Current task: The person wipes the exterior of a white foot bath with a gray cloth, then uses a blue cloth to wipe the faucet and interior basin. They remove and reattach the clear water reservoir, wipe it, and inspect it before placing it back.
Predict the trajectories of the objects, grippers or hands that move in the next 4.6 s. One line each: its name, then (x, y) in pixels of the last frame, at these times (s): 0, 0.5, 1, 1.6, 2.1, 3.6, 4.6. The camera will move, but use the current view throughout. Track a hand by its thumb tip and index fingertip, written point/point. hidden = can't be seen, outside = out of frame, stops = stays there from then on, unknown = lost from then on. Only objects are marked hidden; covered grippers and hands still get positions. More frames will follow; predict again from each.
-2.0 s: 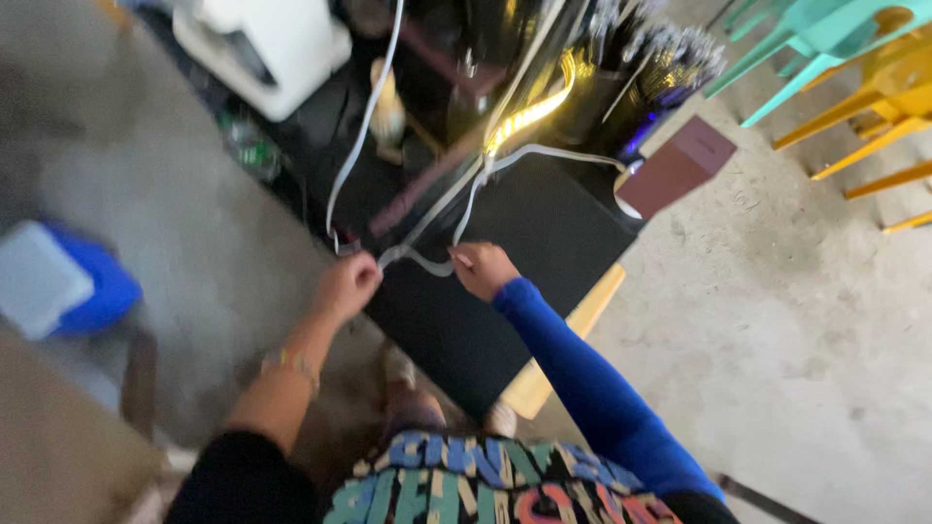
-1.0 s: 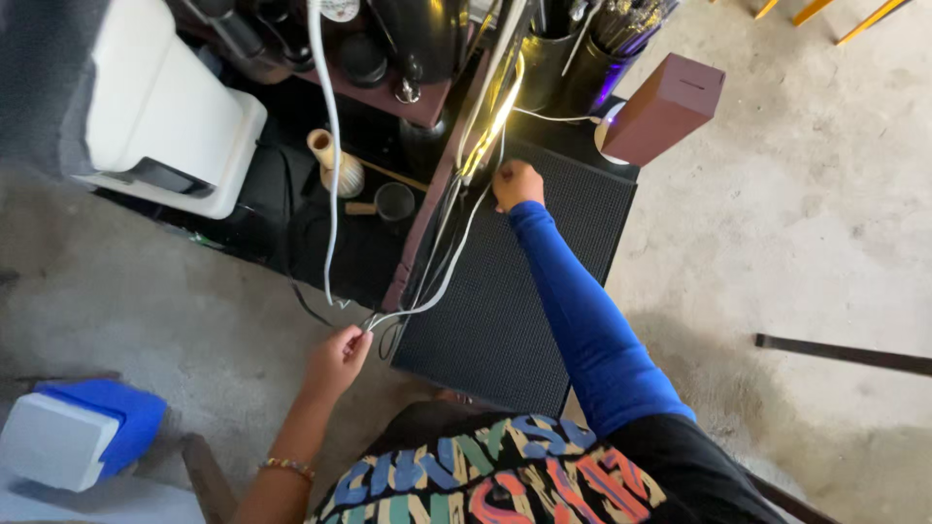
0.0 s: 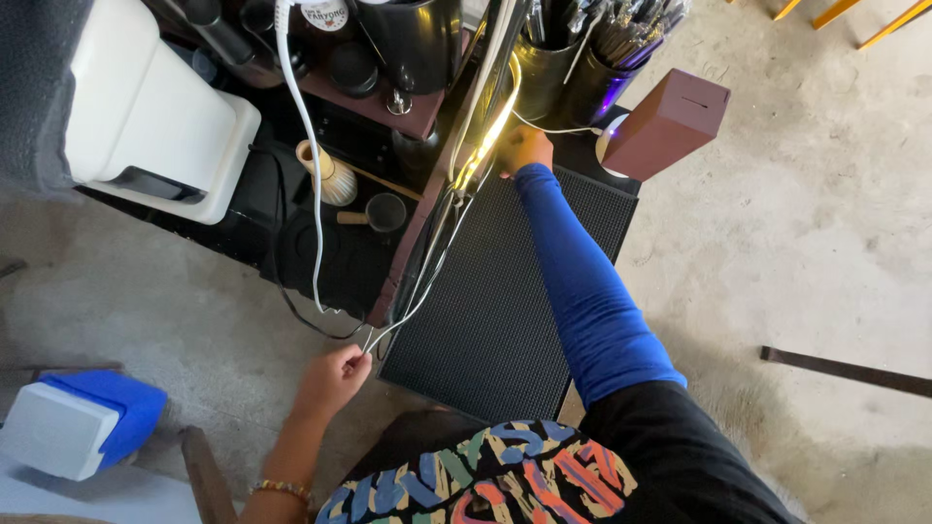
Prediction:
thin white cable: (443, 256) (440, 261) (436, 266) (426, 264) (428, 271) (422, 233) (404, 249)
left hand: (368, 357)/(360, 364) (367, 358)/(359, 368) (367, 357)/(361, 354) (373, 362)/(361, 374) (368, 363)/(362, 374) (450, 285)/(424, 241) (367, 315)/(364, 312)
right hand: (507, 144)/(505, 149) (489, 136)/(487, 135) (483, 124)/(484, 124) (470, 115)/(461, 112) (469, 117)/(458, 115) (472, 204)/(458, 193) (434, 231)/(414, 242)

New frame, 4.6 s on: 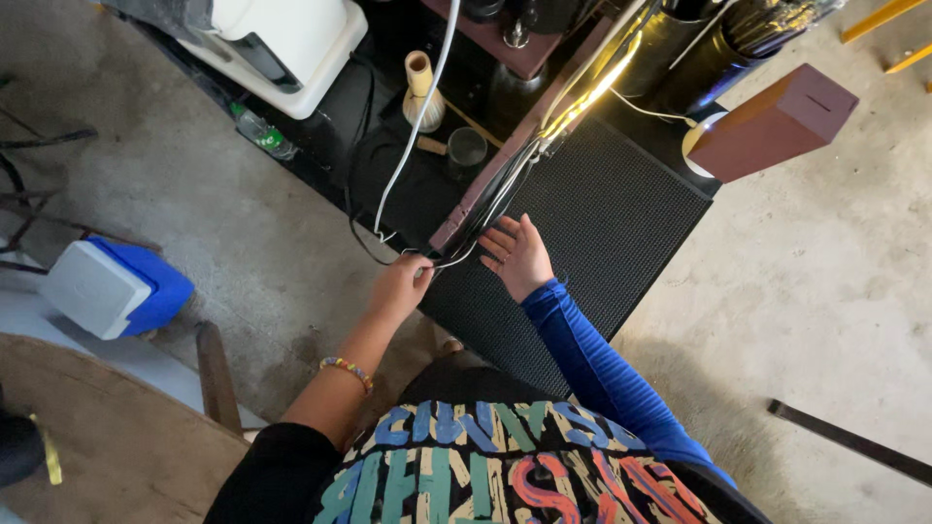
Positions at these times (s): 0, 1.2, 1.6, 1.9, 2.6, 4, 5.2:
thin white cable: (486, 218) (510, 187) (510, 187) (510, 187) hidden hidden hidden
large dark gray towel: (153, 12) (153, 12) (153, 12) (153, 12) (153, 12) outside outside
left hand: (429, 268)/(427, 264) (436, 271)/(426, 243) (428, 273)/(413, 242) (428, 272)/(414, 245) (460, 264)/(438, 274) outside outside
right hand: (527, 214)/(500, 217) (608, 107)/(620, 86) (586, 92)/(604, 80) (595, 89)/(606, 72) (543, 269)/(540, 262) outside outside

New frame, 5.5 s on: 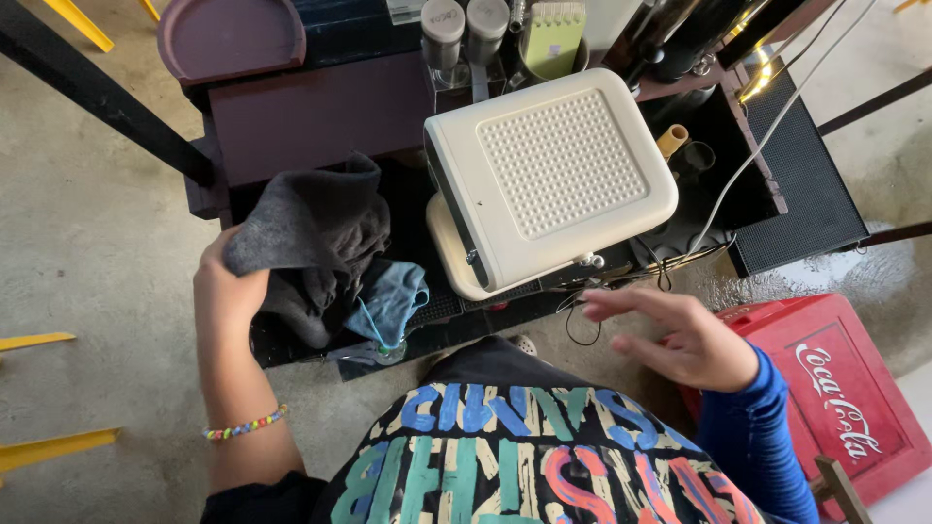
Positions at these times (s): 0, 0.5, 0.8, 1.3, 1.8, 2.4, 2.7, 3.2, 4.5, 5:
small gray waffle-weave cloth: (299, 218) (308, 215) (309, 217) (308, 220) (307, 221) (289, 212) (300, 165) (241, 236) (573, 154) (537, 183)
left hand: (270, 242)/(248, 225) (285, 253)/(262, 238) (290, 254)/(268, 238) (287, 255)/(270, 241) (286, 258)/(267, 241) (252, 217)/(239, 198) (283, 190)/(262, 162) (140, 202)/(112, 185) (329, 223)/(325, 223) (280, 175)/(280, 172)
right hand: (615, 343)/(589, 293) (620, 305)/(598, 275) (624, 268)/(605, 211) (623, 260)/(599, 200) (630, 232)/(608, 178) (627, 265)/(612, 235) (619, 289)/(602, 257) (593, 310)/(576, 281) (603, 211)/(588, 171) (526, 235)/(501, 177)

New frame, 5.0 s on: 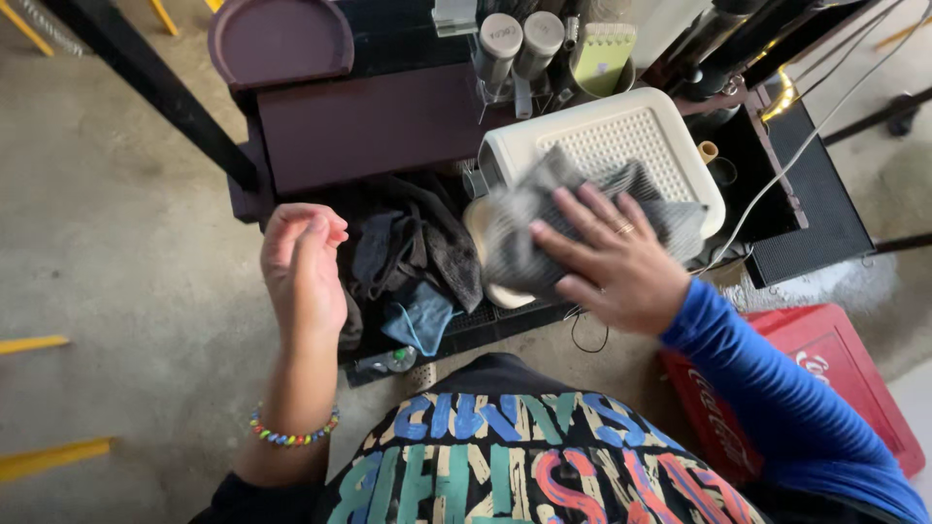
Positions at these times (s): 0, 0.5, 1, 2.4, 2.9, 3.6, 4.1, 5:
small gray waffle-weave cloth: (575, 226) (556, 127) (619, 94) (626, 134) (628, 141) (625, 143) stops
left hand: (323, 221)/(323, 218) (467, 200)/(471, 198) (495, 109)/(498, 93) (535, 277)/(502, 163) (535, 270)/(500, 163) (536, 268)/(500, 161) (527, 250)/(500, 160) (524, 291)/(521, 262)
right hand: (563, 278)/(539, 219) (539, 152)/(532, 99) (629, 108)/(635, 80) (617, 171)/(617, 115) (619, 179)/(620, 127) (619, 180)/(620, 128) stops

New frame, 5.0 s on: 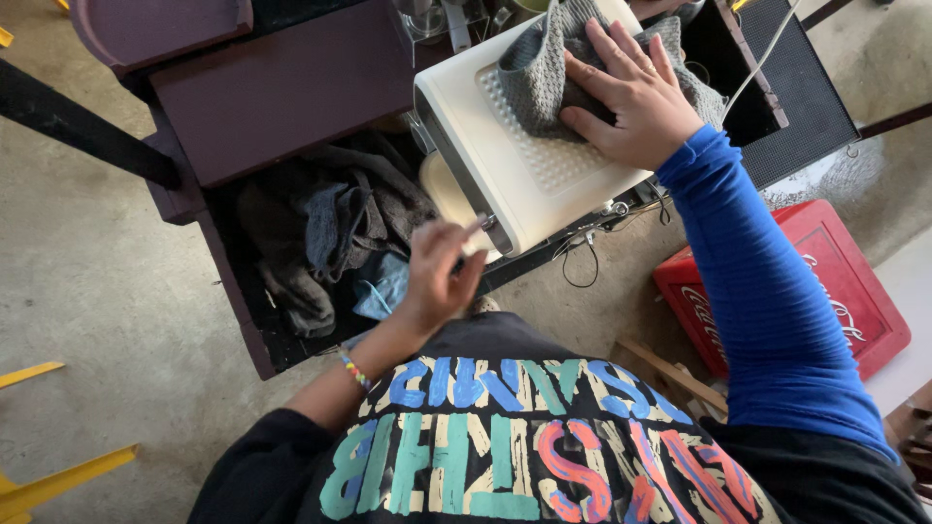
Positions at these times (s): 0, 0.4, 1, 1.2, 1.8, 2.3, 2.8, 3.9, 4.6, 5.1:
small gray waffle-weave cloth: (575, 76) (577, 72) (576, 77) (575, 78) (575, 75) (577, 77) (539, 156) (564, 62) (635, 142) (571, 195)
left hand: (489, 251)/(482, 221) (491, 266)/(492, 228) (489, 266)/(484, 224) (486, 266)/(484, 224) (482, 267)/(479, 227) (489, 260)/(486, 221) (438, 132)/(432, 81) (485, 97)/(465, 19) (480, 89)/(461, 19) (474, 88)/(460, 20)
right hand: (569, 115)/(563, 54) (570, 114)/(565, 55) (567, 115)/(564, 56) (568, 115)/(564, 58) (569, 115)/(566, 58) (568, 119)/(564, 59) (525, 224)/(517, 140) (592, 86)/(583, 30) (650, 179)/(657, 136) (595, 216)/(578, 191)

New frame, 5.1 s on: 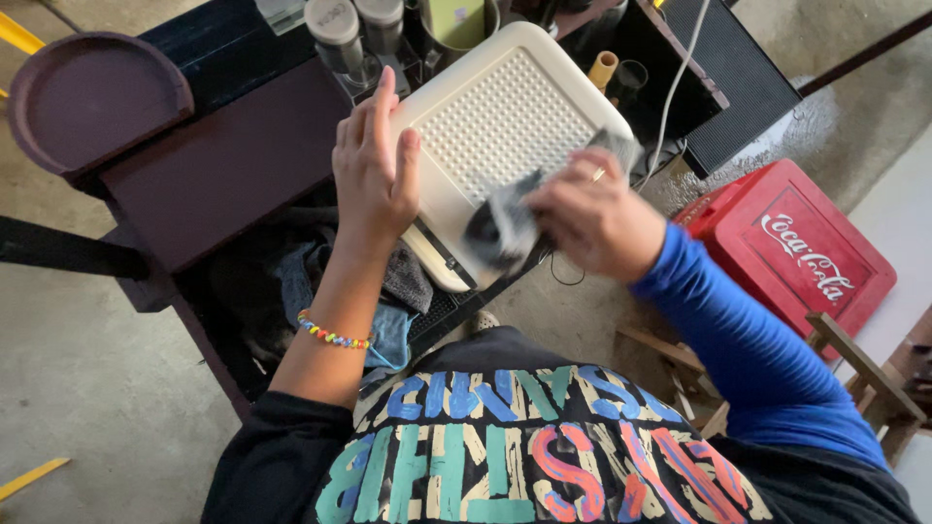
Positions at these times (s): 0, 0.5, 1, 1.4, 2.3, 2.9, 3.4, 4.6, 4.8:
small gray waffle-weave cloth: (524, 211) (461, 213) (425, 141) (488, 74) (522, 113) (444, 286) (478, 155) (435, 150) (486, 99)
left hand: (410, 133)/(385, 73) (383, 143)/(351, 73) (355, 139)/(332, 78) (371, 149)/(352, 81) (366, 147)/(363, 99) (277, 139)/(310, 104) (338, 158)/(347, 151) (385, 132)/(376, 110) (384, 129)/(372, 108)
right hand: (551, 225)/(529, 206) (481, 230)/(452, 189) (441, 164)/(410, 112) (520, 93)/(505, 40) (540, 162)/(520, 103) (442, 330)/(442, 318) (514, 120)/(546, 39) (416, 216)/(410, 139) (466, 140)/(444, 90)

